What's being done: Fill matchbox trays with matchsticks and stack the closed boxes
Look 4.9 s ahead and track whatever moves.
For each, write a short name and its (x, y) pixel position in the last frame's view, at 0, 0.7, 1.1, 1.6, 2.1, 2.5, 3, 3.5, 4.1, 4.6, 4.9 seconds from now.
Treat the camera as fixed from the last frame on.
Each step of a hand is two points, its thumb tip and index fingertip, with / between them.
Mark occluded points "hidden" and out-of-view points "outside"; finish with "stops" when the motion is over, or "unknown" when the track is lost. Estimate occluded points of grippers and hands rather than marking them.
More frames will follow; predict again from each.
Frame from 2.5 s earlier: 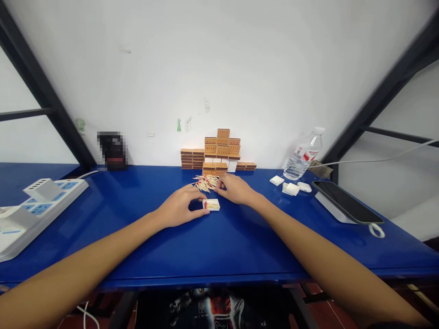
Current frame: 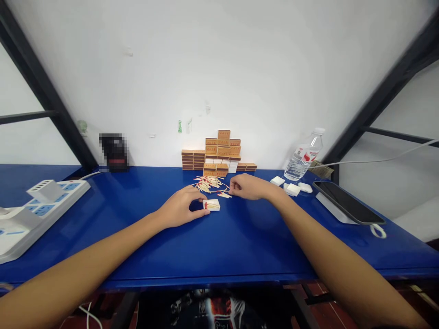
small bunch of red-tipped matchsticks: (224, 195) (223, 194) (223, 194) (223, 195) (223, 195) (222, 195) (221, 195) (221, 194) (212, 202) stops
right hand: (232, 192)/(233, 195) (227, 191)/(229, 194) (228, 191)/(228, 194) (234, 193)/(232, 195) (229, 189)/(229, 191) (224, 191)/(227, 194) (221, 197)/(226, 195) (222, 195)/(228, 196) (212, 204)/(216, 206) stops

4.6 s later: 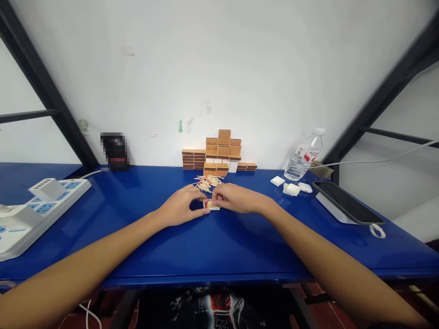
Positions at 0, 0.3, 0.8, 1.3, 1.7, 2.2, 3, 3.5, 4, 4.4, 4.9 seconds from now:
right hand: (214, 204)/(218, 206) (215, 203)/(217, 204) (215, 205)/(218, 205) (213, 203)/(218, 204) (214, 205)/(213, 206) (212, 207)/(210, 209) (211, 206)/(217, 206) (213, 205)/(212, 206) (213, 204)/(212, 205) (215, 205)/(215, 207) (229, 185)/(229, 187)

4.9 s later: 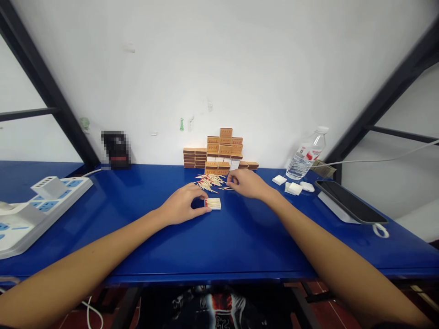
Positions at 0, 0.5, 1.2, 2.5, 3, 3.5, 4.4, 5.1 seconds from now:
red-tipped matchstick: (226, 188) (227, 187) (212, 200) hidden hidden hidden hidden hidden
right hand: (230, 184)/(230, 185) (235, 188)/(234, 191) (217, 202)/(218, 204) (211, 192)/(214, 194) (221, 178)/(215, 178) (207, 190)/(211, 190) (222, 187)/(224, 189) (212, 195)/(213, 197)

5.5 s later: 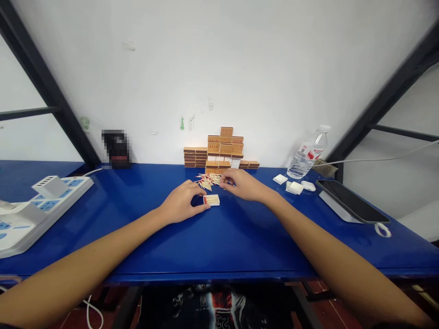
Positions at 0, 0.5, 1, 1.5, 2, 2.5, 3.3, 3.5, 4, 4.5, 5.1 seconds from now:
red-tipped matchstick: hidden hidden hidden hidden (227, 184) (226, 185) (222, 187) (218, 191) (213, 198) hidden hidden
right hand: (221, 185)/(222, 188) (222, 183)/(222, 184) (210, 187)/(213, 187) (218, 186)/(219, 187) (233, 185)/(234, 188) (215, 188)/(217, 191) (224, 189)/(230, 191) (222, 196)/(226, 197) (214, 204)/(219, 203) (215, 201)/(220, 202) (218, 200)/(224, 201)

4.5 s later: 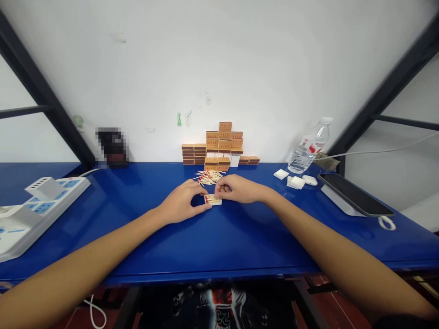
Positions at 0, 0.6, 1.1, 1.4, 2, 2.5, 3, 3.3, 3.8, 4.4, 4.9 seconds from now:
right hand: (214, 198)/(219, 199) (218, 198)/(223, 198) (214, 198)/(218, 199) (202, 202)/(209, 201) (208, 184)/(212, 187) (207, 185)/(211, 185) (212, 191)/(213, 193) (214, 187)/(214, 189) (205, 181)/(210, 182) (219, 180)/(222, 183) (211, 199)/(216, 201)

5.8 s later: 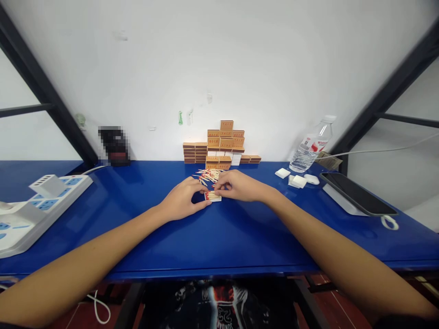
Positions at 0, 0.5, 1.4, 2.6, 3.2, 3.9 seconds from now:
right hand: (216, 193)/(218, 197) (216, 196)/(216, 198) (221, 186)/(222, 188) (215, 191)/(218, 193) (248, 160)/(249, 163) (253, 155)/(256, 158)

